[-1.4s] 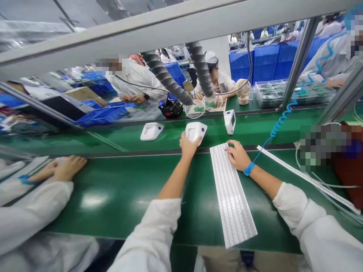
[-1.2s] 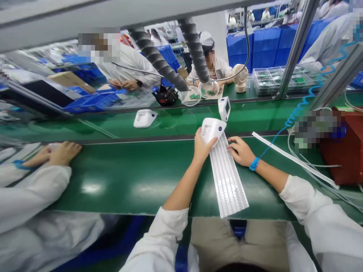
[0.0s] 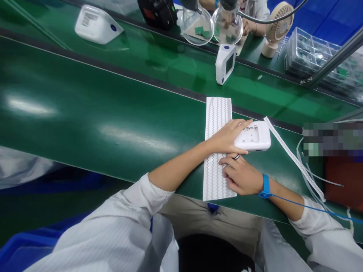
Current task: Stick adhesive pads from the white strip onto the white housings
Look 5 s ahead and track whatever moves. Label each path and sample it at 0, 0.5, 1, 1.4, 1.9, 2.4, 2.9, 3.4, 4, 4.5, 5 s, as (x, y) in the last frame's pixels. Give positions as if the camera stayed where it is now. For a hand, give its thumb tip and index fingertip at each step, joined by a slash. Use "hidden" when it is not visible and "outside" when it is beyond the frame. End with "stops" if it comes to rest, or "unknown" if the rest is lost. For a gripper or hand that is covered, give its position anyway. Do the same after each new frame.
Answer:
white plastic housing: (253, 136) (251, 134) (251, 138) (254, 142) (254, 147) (254, 147) (254, 146) (254, 146) (255, 147) (258, 147) (258, 146)
left hand: (248, 154)/(253, 121) (247, 151)/(248, 126) (245, 148)/(246, 132) (243, 154)/(250, 125) (242, 154)/(252, 130) (243, 152)/(253, 129) (243, 152)/(253, 129) (243, 152)/(254, 129) (246, 150)/(255, 129) (246, 148)/(258, 126) (245, 147)/(258, 126)
right hand: (228, 179)/(224, 178) (233, 168)/(231, 169) (260, 144)/(259, 146) (261, 154)/(260, 155) (257, 167)/(256, 167) (255, 168)/(254, 169) (255, 167)/(254, 168) (258, 166)/(258, 169) (257, 167)/(256, 168) (217, 197)/(211, 198) (218, 195)/(216, 196)

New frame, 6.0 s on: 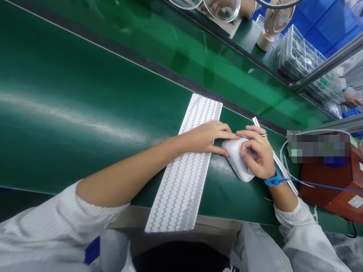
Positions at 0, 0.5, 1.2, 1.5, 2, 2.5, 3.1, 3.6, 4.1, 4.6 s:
white sheet of adhesive pads: (187, 164) (187, 164) (187, 164) (187, 164) (187, 164) (189, 151) (186, 148) (184, 150) stops
left hand: (228, 156)/(239, 140) (229, 157)/(241, 141) (230, 157)/(238, 142) (230, 156)/(238, 141) (233, 151)/(241, 138) (224, 124)/(229, 117) (215, 112)/(220, 108) stops
right hand: (242, 152)/(242, 154) (242, 152)/(241, 155) (241, 153)/(243, 156) (241, 151)/(242, 155) (216, 187)/(212, 188) (203, 189)/(197, 187) (206, 183)/(200, 184) stops

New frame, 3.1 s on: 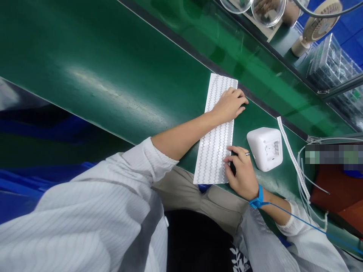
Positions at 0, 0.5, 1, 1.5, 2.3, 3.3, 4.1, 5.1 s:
white plastic housing: (265, 149) (265, 149) (265, 149) (265, 149) (265, 149) (266, 149) (263, 156) (263, 156)
left hand: (243, 107)/(247, 104) (243, 107)/(247, 104) (243, 107)/(247, 104) (244, 108)/(248, 104) (243, 108)/(248, 104) (258, 139)/(270, 132) (249, 159)/(263, 143) (250, 159)/(262, 143)
right hand: (228, 165)/(224, 164) (227, 163)/(224, 163) (227, 163)/(223, 163) (227, 164)/(223, 164) (225, 165)/(221, 165) (280, 145)/(278, 147) (270, 145)/(268, 149) (270, 145)/(272, 148)

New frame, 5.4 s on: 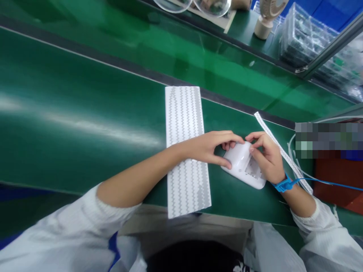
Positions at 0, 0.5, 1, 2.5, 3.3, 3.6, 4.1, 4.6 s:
left hand: (233, 172)/(244, 146) (236, 152)/(245, 144) (238, 151)/(247, 144) (236, 152)/(246, 144) (238, 173)/(253, 141) stops
right hand: (250, 148)/(252, 152) (211, 194)/(203, 196) (209, 186)/(205, 188) (207, 189)/(202, 191) (206, 189)/(202, 189) (206, 188)/(203, 189) (207, 189)/(204, 191) (207, 190)/(204, 193)

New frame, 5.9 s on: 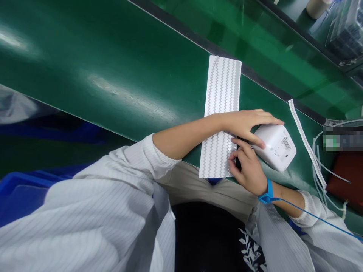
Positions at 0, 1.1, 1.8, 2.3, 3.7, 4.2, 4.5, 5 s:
white plastic housing: (275, 147) (282, 147) (276, 145) (276, 145) (276, 145) (284, 147) (285, 152) (297, 162)
left hand: (264, 149)/(284, 126) (258, 154)/(262, 139) (252, 153)/(270, 131) (252, 153)/(270, 131) (253, 154)/(269, 132) (252, 152)/(269, 132) (246, 162)/(268, 126) (248, 159)/(279, 130)
right hand: (231, 160)/(229, 161) (291, 144)/(288, 150) (280, 146)/(283, 149) (284, 146)/(283, 147) (282, 146)/(286, 147) (281, 142)/(280, 141) (287, 137)/(279, 135) (282, 140)/(278, 132)

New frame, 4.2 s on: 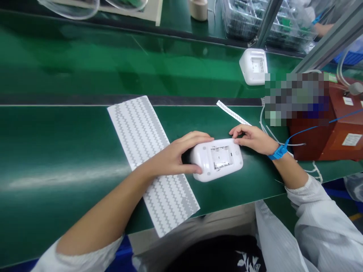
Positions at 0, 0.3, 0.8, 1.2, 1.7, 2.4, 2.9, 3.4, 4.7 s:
white plastic housing: (217, 159) (221, 163) (216, 181) (200, 149) (142, 38) (121, 29) (102, 31) stops
white plastic housing: (254, 66) (254, 66) (254, 66) (254, 66) (254, 66) (254, 66) (202, 54) (186, 110) (188, 178)
left hand: (205, 174)/(214, 142) (206, 185)/(212, 134) (208, 180)/(217, 137) (196, 137)/(189, 107) (176, 116)/(167, 99) (176, 117)/(170, 102) (176, 116)/(170, 101) (173, 114)/(169, 97) (198, 139)/(196, 112)
right hand: (232, 143)/(234, 141) (232, 136)/(231, 135) (231, 141)/(229, 132) (227, 127)/(233, 111) (183, 72)/(185, 51) (168, 67)/(173, 40) (202, 75)/(232, 66) (199, 121)/(221, 93) (200, 192)/(196, 191)

